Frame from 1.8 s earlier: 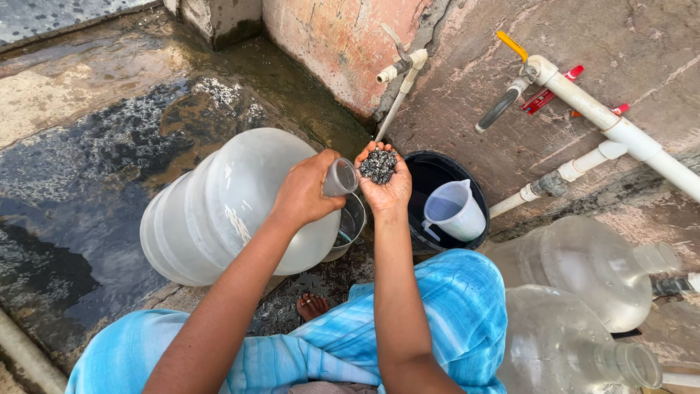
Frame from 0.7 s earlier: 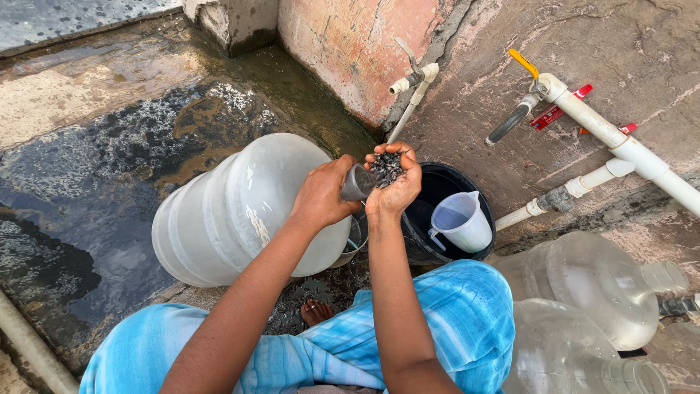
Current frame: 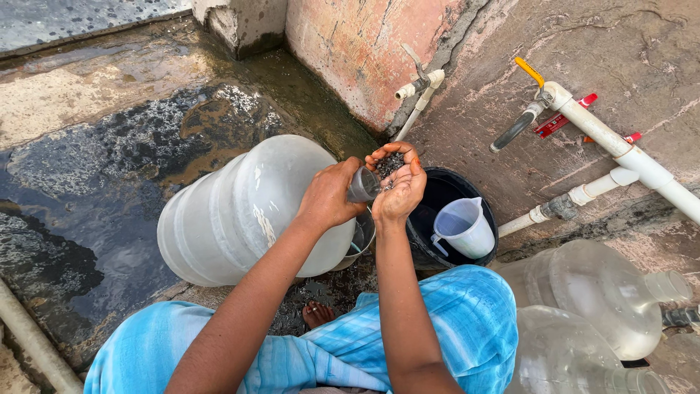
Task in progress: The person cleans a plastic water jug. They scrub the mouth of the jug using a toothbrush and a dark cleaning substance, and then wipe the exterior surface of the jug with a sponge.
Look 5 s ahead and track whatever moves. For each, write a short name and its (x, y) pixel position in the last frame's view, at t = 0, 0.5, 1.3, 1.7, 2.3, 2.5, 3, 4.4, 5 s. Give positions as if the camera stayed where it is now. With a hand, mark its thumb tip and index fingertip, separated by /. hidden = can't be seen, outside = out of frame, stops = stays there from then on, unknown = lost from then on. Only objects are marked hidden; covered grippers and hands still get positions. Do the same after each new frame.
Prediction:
large translucent plastic water jug: (258, 211) (255, 213) (193, 196) (191, 195) (190, 217) (203, 217) (196, 223) (200, 213) (195, 212)
teal and purple toothbrush: (357, 247) (357, 247) hidden hidden (327, 198) (301, 143) (190, 203) (173, 150) (126, 182)
left hand: (362, 206)/(358, 174) (360, 211)/(358, 174) (233, 193)/(226, 159) (230, 193)/(228, 158) (246, 190)/(242, 152) (258, 192)/(253, 156) (260, 202)/(254, 161) (234, 147)/(248, 144) (215, 136)/(238, 143)
right hand: (418, 159)/(390, 150) (430, 155)/(401, 153) (315, 216)/(319, 220) (316, 237)/(329, 228) (341, 196)/(348, 192) (352, 133)/(351, 120) (260, 163)/(255, 149) (212, 109)/(227, 112) (198, 105)/(222, 107)

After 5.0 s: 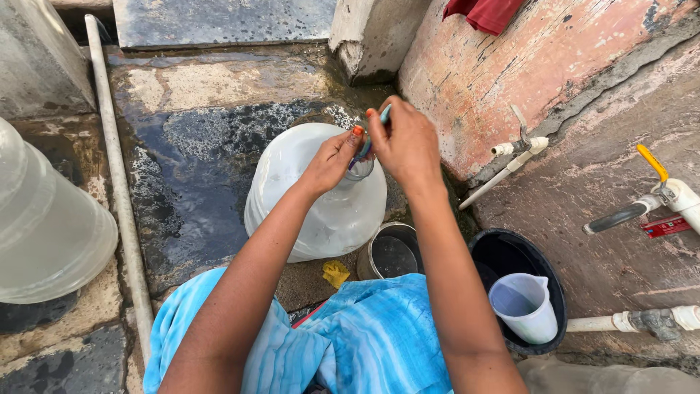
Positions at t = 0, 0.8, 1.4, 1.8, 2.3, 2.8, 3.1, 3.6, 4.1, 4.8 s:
teal and purple toothbrush: (366, 143) (387, 143) (362, 157) (376, 152) (369, 138) (361, 133) (358, 146) (358, 135) (357, 135) (346, 135)
left hand: (358, 136)/(367, 147) (338, 123)/(366, 153) (324, 124)/(364, 141) (327, 125)/(366, 152) (357, 149)/(366, 150) (353, 144)/(359, 152) (365, 171)/(364, 135) (335, 195)/(343, 142) (334, 194)/(337, 149) (337, 176)/(328, 142)
right hand: (372, 107)/(386, 113) (398, 113)/(409, 120) (362, 122)/(378, 121) (383, 118)/(398, 119) (442, 136)/(418, 120) (371, 125)/(364, 118) (362, 134)/(367, 136) (371, 109)/(366, 111) (366, 106)/(364, 110) (356, 110)/(353, 114)

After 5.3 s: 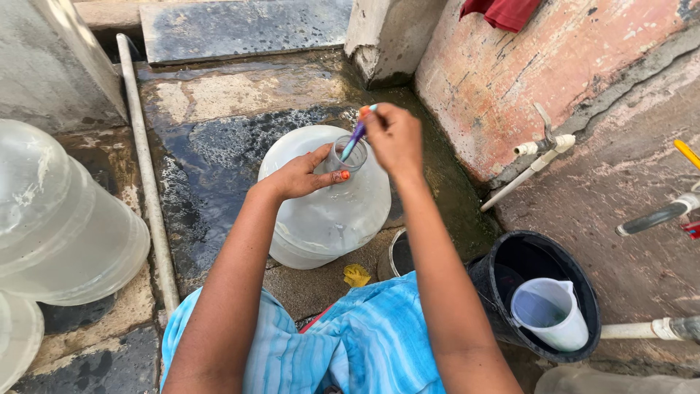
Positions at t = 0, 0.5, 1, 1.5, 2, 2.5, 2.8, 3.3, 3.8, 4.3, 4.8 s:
teal and purple toothbrush: (357, 136) (349, 143) (345, 151) (344, 152) (349, 153) (344, 147) (335, 143) (336, 142) (349, 126) (352, 131) (339, 149)
left hand: (348, 179)/(336, 146) (349, 182)/(344, 152) (348, 182)/(337, 149) (335, 200)/(329, 144) (339, 189)/(336, 153) (343, 178)/(325, 129) (397, 275)/(406, 267) (306, 191)/(289, 185) (340, 183)/(336, 144) (338, 190)/(340, 145) (352, 201)/(328, 130)
right hand: (365, 110)/(367, 126) (353, 116)/(353, 124) (352, 124)/(349, 131) (350, 126)/(349, 132) (357, 121)/(354, 129) (349, 117)/(346, 124) (340, 116)/(337, 124) (341, 117)/(337, 124) (363, 87)/(357, 102) (359, 99)/(353, 110) (345, 125)/(344, 126)

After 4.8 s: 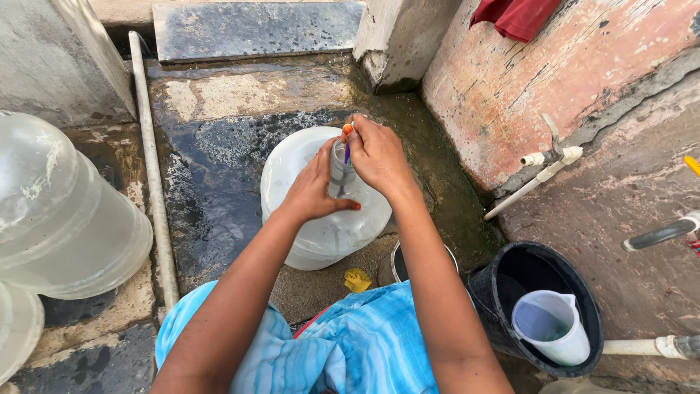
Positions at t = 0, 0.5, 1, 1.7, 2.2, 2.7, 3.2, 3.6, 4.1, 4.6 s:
large translucent plastic water jug: (326, 196) (323, 191) (313, 184) (310, 185) (312, 184) (315, 184) (313, 183) (313, 183) (317, 186) (318, 180)
teal and purple toothbrush: (347, 154) (344, 160) (340, 156) (351, 143) (344, 150) (338, 159) (334, 163) (352, 144) (339, 165) (351, 145)
left hand: (358, 206)/(336, 135) (345, 196)/(340, 139) (337, 193)/(341, 144) (333, 195)/(339, 149) (328, 193)/(342, 152) (322, 187)/(341, 147) (322, 184)/(342, 145) (321, 183)/(341, 155) (321, 191)/(342, 148) (343, 203)/(339, 131)
right hand: (352, 131)/(352, 132) (348, 136)/(355, 142) (344, 143)/(349, 138) (364, 114)/(358, 124) (349, 122)/(346, 132) (341, 132)/(339, 137) (340, 137)/(336, 139) (367, 119)/(359, 129) (346, 143)/(342, 141) (364, 119)/(356, 131)

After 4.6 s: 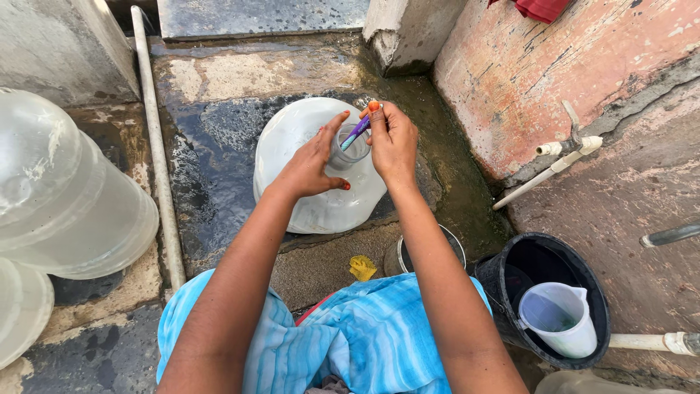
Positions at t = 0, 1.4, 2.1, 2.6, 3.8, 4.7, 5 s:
teal and purple toothbrush: (358, 130) (343, 147) (353, 138) (351, 145) (361, 139) (345, 140) (341, 137)
left hand: (347, 190)/(344, 115) (345, 182)/(346, 134) (345, 182)/(349, 141) (344, 183)/(349, 141) (342, 184)/(351, 147) (353, 167)/(334, 120) (340, 170)/(331, 120)
right hand: (372, 102)/(363, 116) (343, 119)/(344, 123) (357, 109)/(357, 122) (356, 117)/(356, 124) (373, 108)/(368, 119) (352, 120)/(348, 119) (346, 129)/(346, 125)

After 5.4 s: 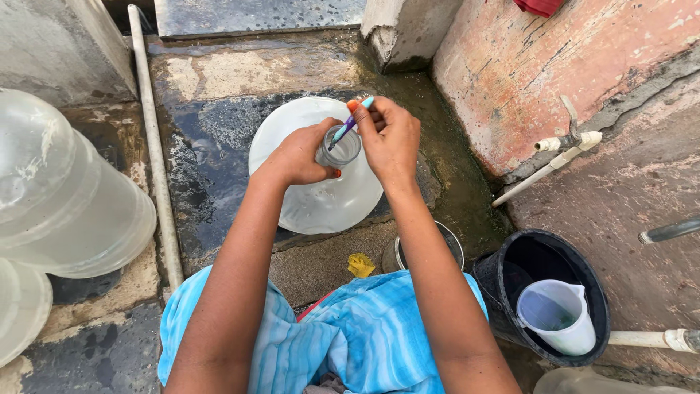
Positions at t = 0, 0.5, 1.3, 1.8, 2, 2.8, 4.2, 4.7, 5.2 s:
teal and purple toothbrush: (349, 124) (350, 143) (351, 136) (355, 134) (342, 137) (349, 134) (368, 138) (369, 134) (351, 135)
right hand: (353, 107)/(356, 112) (352, 126)/(353, 126) (361, 109)/(360, 118) (367, 110)/(366, 118) (343, 113)/(345, 113) (359, 112)/(356, 118) (382, 121)/(381, 131) (380, 113)/(382, 126) (355, 113)/(353, 122)

